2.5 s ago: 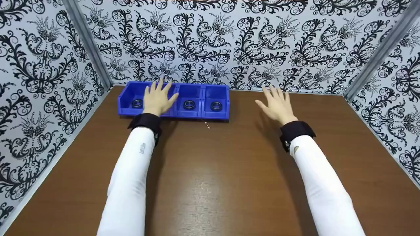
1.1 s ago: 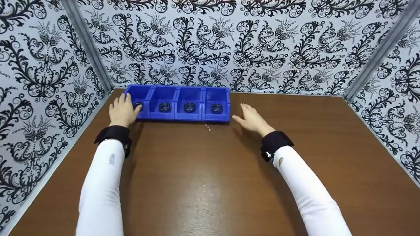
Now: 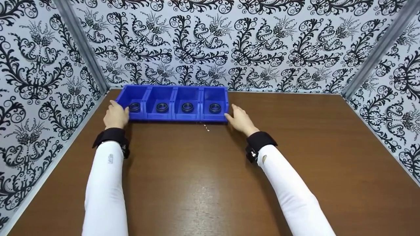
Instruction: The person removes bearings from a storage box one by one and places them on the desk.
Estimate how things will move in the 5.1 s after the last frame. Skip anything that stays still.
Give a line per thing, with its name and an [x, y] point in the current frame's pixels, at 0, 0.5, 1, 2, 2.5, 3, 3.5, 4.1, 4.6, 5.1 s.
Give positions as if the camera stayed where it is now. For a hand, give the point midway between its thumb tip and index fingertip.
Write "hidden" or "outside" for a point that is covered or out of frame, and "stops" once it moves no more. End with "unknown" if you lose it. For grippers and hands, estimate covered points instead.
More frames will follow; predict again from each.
blue four-compartment storage box: [173, 104] [173, 103] [173, 103] [177, 106] [181, 108] [185, 110] [191, 112] [198, 115] [206, 118] [212, 120]
black and silver ball bearing: [215, 108] [215, 108] [215, 108] [219, 110] [223, 112] [228, 114] [234, 117] [241, 119] [249, 122] [254, 124]
left hand: [120, 105] [121, 108] [118, 109] [120, 109] [124, 112] [129, 114] [135, 116] [142, 119] [149, 123] [153, 127]
right hand: [231, 110] [228, 111] [227, 112] [232, 115] [236, 117] [243, 119] [249, 121] [258, 124] [266, 127] [274, 129]

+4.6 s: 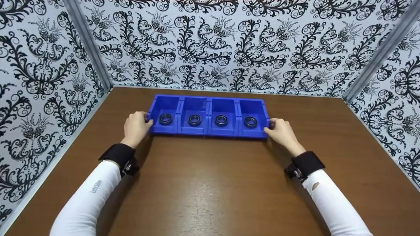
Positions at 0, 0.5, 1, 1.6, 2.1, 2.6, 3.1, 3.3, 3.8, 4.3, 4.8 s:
blue four-compartment storage box: [208, 117] [214, 119] [219, 122] [224, 126] [227, 128] [230, 131] stops
black and silver ball bearing: [250, 122] [256, 124] [262, 128] [268, 131] [271, 133] [274, 136] stops
left hand: [152, 120] [155, 125] [159, 130] [165, 132] [167, 133] [167, 140] [168, 142] [168, 142] [168, 142] [170, 141] [172, 139]
right hand: [268, 128] [275, 130] [282, 132] [288, 135] [292, 139] [296, 141] stops

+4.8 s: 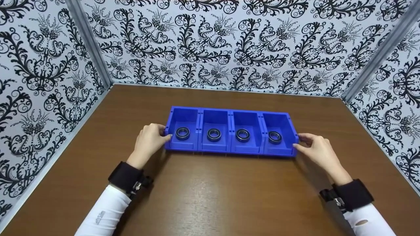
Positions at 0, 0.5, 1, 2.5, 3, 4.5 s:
right hand: [297, 142] [294, 134] [281, 134] [271, 139] [272, 140] [270, 136]

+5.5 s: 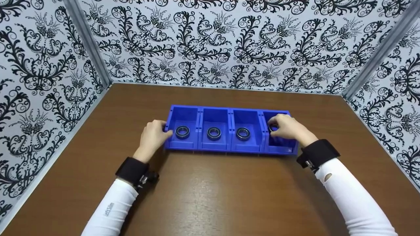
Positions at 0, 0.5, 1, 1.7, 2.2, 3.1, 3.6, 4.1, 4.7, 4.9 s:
black and silver ball bearing: [274, 128] [275, 125] [277, 123] [279, 120] [280, 120] [282, 121] [284, 123] [286, 126] [288, 131] [289, 133]
right hand: [272, 132] [272, 129] [273, 127] [274, 125] [276, 124] [277, 124] [279, 127] [280, 130] [282, 135] [283, 136]

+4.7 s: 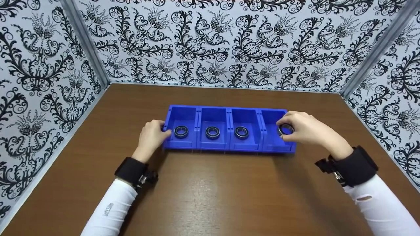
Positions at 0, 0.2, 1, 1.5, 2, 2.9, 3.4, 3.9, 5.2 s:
black and silver ball bearing: [286, 129] [287, 131] [290, 142] [291, 150] [291, 156] [289, 167] [290, 172] [289, 178] [287, 185]
right hand: [281, 133] [281, 135] [284, 145] [285, 153] [284, 161] [283, 173] [284, 178] [283, 182] [282, 190]

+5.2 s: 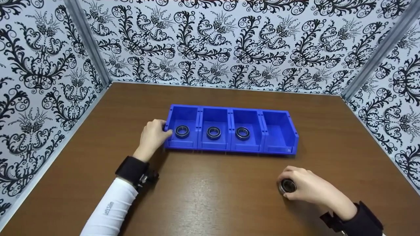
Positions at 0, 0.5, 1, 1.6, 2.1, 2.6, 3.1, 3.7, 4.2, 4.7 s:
right hand: [282, 191] [281, 191] [281, 192] [281, 192] [280, 192] [280, 192] [281, 190] [279, 176] [275, 167] [272, 158]

